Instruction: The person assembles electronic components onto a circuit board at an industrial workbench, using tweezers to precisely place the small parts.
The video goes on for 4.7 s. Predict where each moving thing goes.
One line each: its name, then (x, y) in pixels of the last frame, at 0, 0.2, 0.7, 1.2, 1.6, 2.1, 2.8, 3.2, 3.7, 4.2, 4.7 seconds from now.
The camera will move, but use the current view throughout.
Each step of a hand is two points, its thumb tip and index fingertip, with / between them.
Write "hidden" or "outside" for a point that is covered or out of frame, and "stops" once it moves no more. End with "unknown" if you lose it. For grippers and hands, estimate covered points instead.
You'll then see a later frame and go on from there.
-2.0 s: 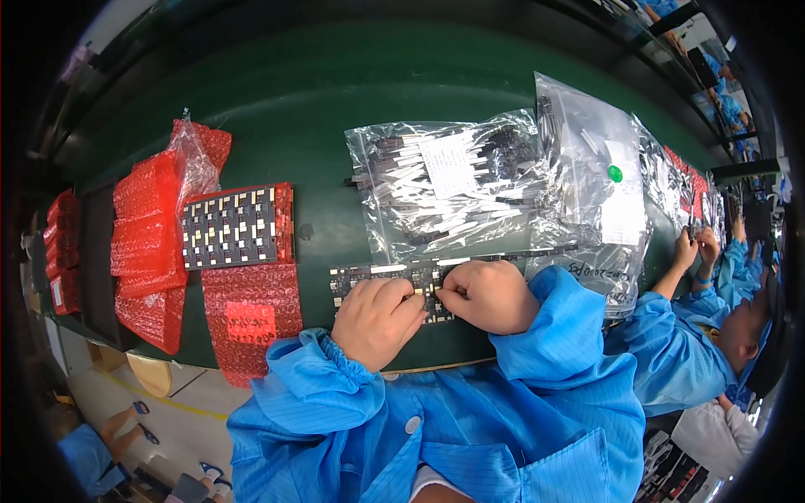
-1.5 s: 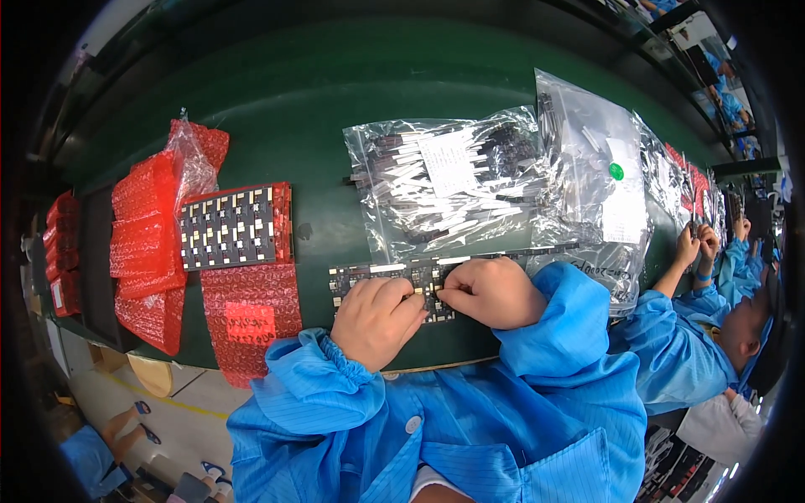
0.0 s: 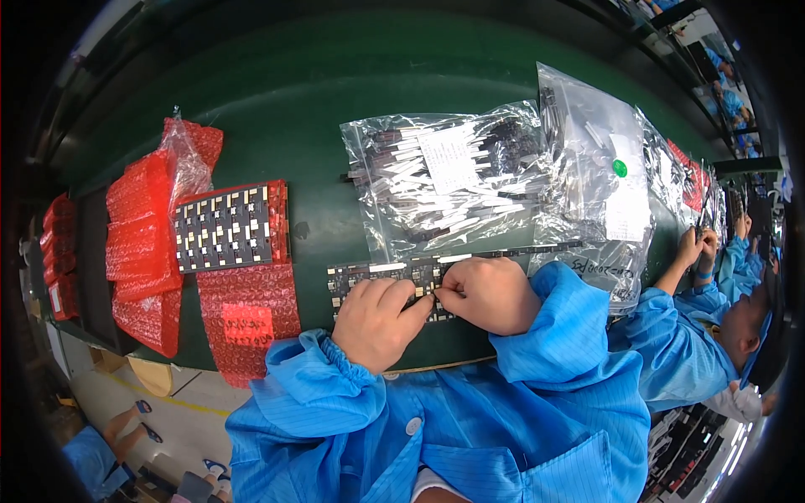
black circuit board panel: (409, 277) (409, 276) (409, 277) (402, 297) (395, 295) (405, 292) (402, 284) (411, 280) stops
black and white flex cable: hidden hidden hidden hidden hidden (325, 262) (416, 296) (423, 286) (421, 289) hidden hidden
left hand: (418, 315)/(428, 300) (418, 315)/(428, 301) (416, 318)/(428, 300) (374, 269)/(373, 244) (343, 174)/(330, 154) (253, 305)/(229, 271) (397, 322)/(401, 304) (404, 312)/(405, 294) (404, 311)/(406, 293) (405, 310)/(405, 294) (400, 316)/(409, 300)
right hand: (444, 293)/(452, 290) (443, 294)/(451, 291) (443, 295)/(450, 292) (444, 299)/(453, 292) (444, 297)/(452, 289) (466, 288)/(469, 264) (441, 299)/(443, 284) (437, 287)/(439, 282) (432, 291)/(439, 284) stops

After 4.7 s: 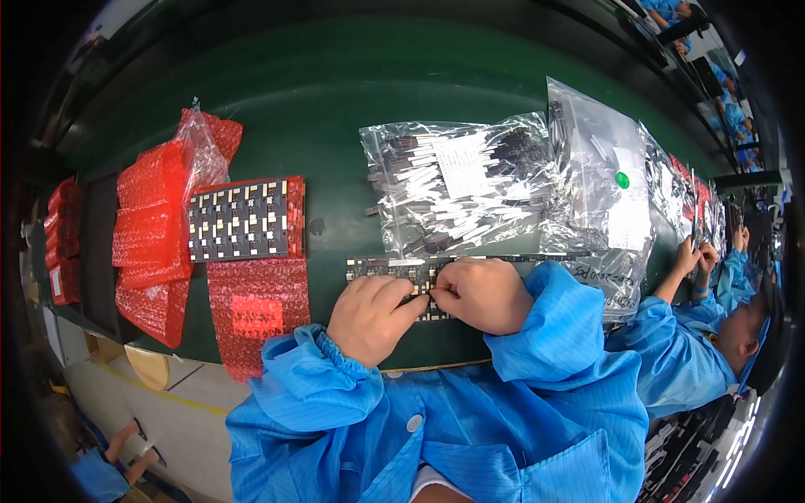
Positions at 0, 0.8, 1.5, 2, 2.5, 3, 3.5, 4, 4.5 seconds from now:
black circuit board panel: (418, 277) (418, 279) (399, 293) (422, 293) (399, 286) (405, 283) stops
black and white flex cable: hidden hidden hidden (347, 287) (409, 295) (412, 289) hidden hidden hidden
left hand: (409, 315)/(419, 300) (411, 315)/(421, 300) (363, 219)/(352, 195) (311, 375)/(304, 359) (387, 316)/(387, 300) (395, 316)/(402, 299) stops
right hand: (439, 292)/(445, 289) (437, 292)/(445, 290) (445, 300)/(451, 276) (474, 309)/(479, 271) (423, 295)/(427, 285) (419, 289)/(429, 287) stops

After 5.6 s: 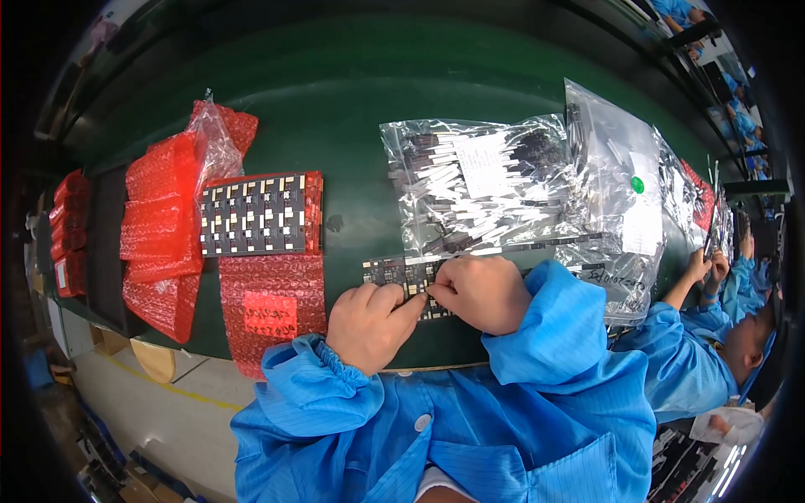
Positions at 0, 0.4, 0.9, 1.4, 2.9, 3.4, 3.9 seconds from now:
black circuit board panel: (421, 280) (423, 279) (428, 287) (438, 283) (429, 277) stops
black and white flex cable: hidden hidden hidden (381, 222) (423, 289) hidden hidden
left hand: (411, 316)/(421, 300) (412, 312)/(421, 299) (382, 178)/(378, 170) (313, 270)/(315, 267) (413, 313)/(412, 298) stops
right hand: (436, 289)/(447, 287) (437, 291)/(448, 288) (449, 303)/(455, 285) (463, 299)/(468, 278) (430, 289)/(443, 288) stops

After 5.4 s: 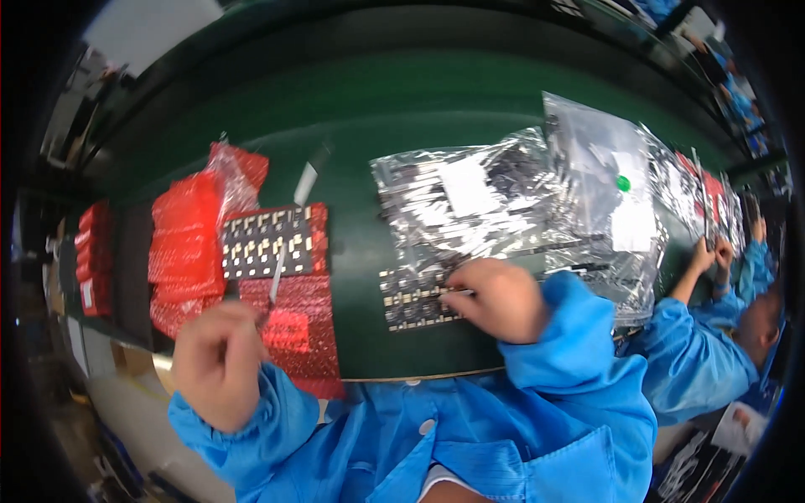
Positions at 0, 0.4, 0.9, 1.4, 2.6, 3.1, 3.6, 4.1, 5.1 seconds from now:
black circuit board panel: (431, 294) (394, 290) (403, 291) (405, 292) (405, 292) (405, 292) (433, 308) (422, 340) hidden
black and white flex cable: (291, 230) (392, 329) (406, 302) hidden hidden hidden hidden hidden hidden
left hand: (246, 318)/(238, 314) (381, 335)/(375, 323) (395, 327)/(394, 312) (397, 328)/(395, 314) (394, 329)/(401, 311) (393, 327)/(400, 310) (391, 315)/(375, 276) (377, 337)/(359, 297) (254, 300)/(247, 282)
right hand: (451, 300)/(455, 280) (404, 343)/(399, 322) (414, 303)/(421, 297) (416, 302)/(424, 301) (415, 301)/(426, 300) (424, 310)/(431, 299) (480, 326)/(470, 279) (503, 330)/(511, 277) (701, 262)/(702, 243)

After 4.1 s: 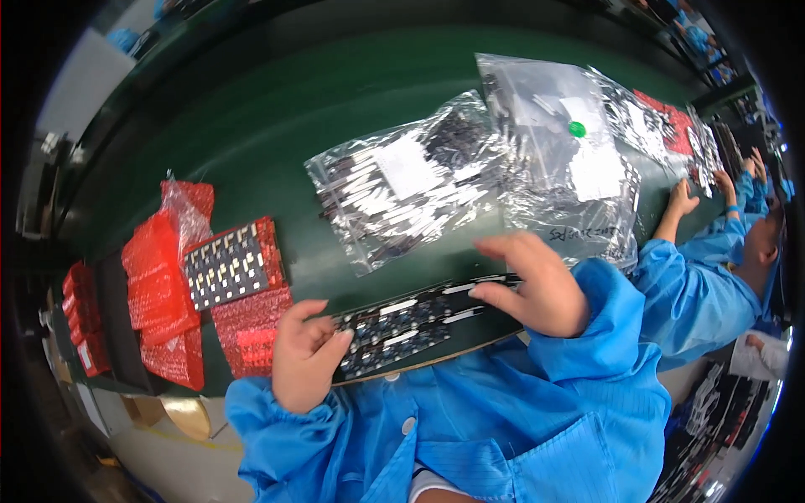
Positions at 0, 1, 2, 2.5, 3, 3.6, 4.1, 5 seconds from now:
black circuit board panel: (225, 267) (225, 267) (255, 302) (410, 304) (409, 312) (406, 310) (383, 319) (377, 320)
left hand: (349, 337)/(324, 301) (227, 323)/(217, 307) (261, 346)/(255, 324) (421, 378)/(418, 373) (395, 363)/(390, 334) (367, 359)/(370, 338) (365, 350)/(346, 319) (374, 349)/(390, 321)
right hand: (474, 308)/(470, 251) (680, 199)/(678, 180) (417, 287)/(408, 259) (425, 278)/(414, 264) (441, 308)/(421, 277) (438, 314)/(420, 279) (429, 339)/(409, 306) (441, 338)/(417, 316)

